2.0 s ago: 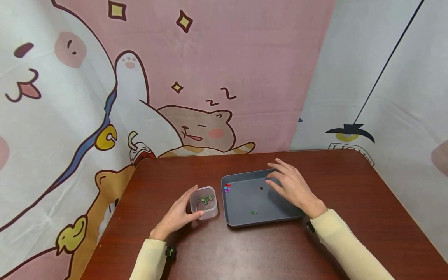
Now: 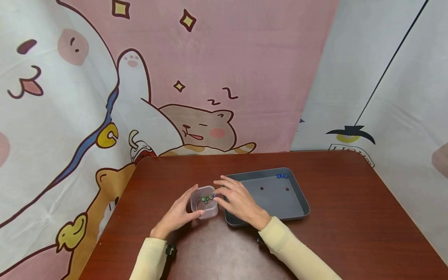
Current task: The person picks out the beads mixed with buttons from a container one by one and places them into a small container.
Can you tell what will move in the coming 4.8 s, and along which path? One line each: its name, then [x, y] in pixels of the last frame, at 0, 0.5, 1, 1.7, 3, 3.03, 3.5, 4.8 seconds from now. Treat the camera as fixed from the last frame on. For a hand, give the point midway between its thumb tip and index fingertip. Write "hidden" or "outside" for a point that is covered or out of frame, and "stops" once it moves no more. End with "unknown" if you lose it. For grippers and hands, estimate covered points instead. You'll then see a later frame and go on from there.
blue bead: [215, 195] [214, 196] [200, 201] stops
right hand: [220, 198] [218, 199] [226, 197] [262, 186] [290, 178] stops

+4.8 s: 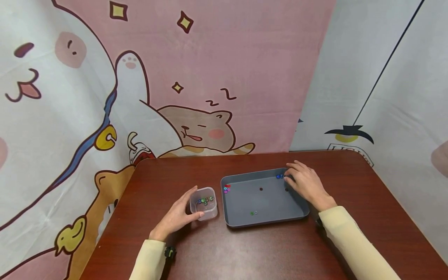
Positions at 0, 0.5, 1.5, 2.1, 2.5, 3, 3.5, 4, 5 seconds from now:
blue bead: [285, 176] [282, 178] [256, 187] [230, 191] [219, 194] [213, 197] hidden hidden hidden
right hand: [291, 178] [288, 181] [262, 191] [236, 194] [224, 197] [217, 199] [221, 199] [241, 193] [284, 179]

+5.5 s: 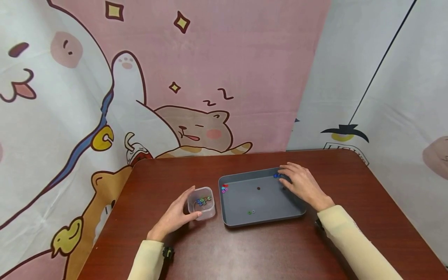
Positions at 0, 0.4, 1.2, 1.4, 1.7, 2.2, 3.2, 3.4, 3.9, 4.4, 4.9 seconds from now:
blue bead: [275, 176] [275, 176] [275, 176] [275, 176] [275, 176] [278, 175] [275, 176] [270, 180] [256, 187] [239, 192] [222, 195]
right hand: [284, 177] [286, 177] [284, 177] [285, 177] [285, 179] [286, 178] [281, 180] [275, 184] [261, 190] [244, 196] [226, 197]

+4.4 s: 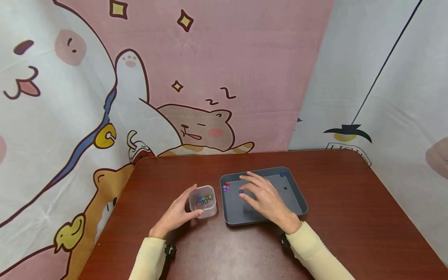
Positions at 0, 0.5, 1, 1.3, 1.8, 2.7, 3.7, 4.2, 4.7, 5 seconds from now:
blue bead: [241, 191] [224, 194] [213, 194] [212, 195] [211, 196] hidden hidden hidden hidden hidden
right hand: [245, 195] [228, 196] [218, 196] [216, 197] [215, 197] [233, 194] [277, 180] [287, 177] stops

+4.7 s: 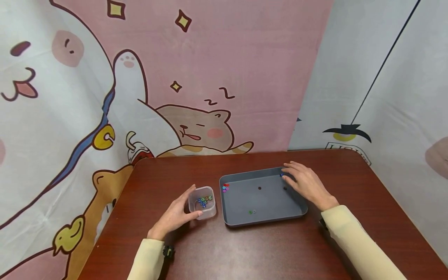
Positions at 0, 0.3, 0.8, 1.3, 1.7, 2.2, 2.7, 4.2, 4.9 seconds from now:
blue bead: [281, 176] [281, 176] [281, 176] [282, 175] [282, 175] [283, 176] [283, 175] [266, 180] [232, 191]
right hand: [288, 175] [288, 175] [287, 176] [287, 176] [287, 177] [288, 178] [289, 177] [271, 183] [237, 194]

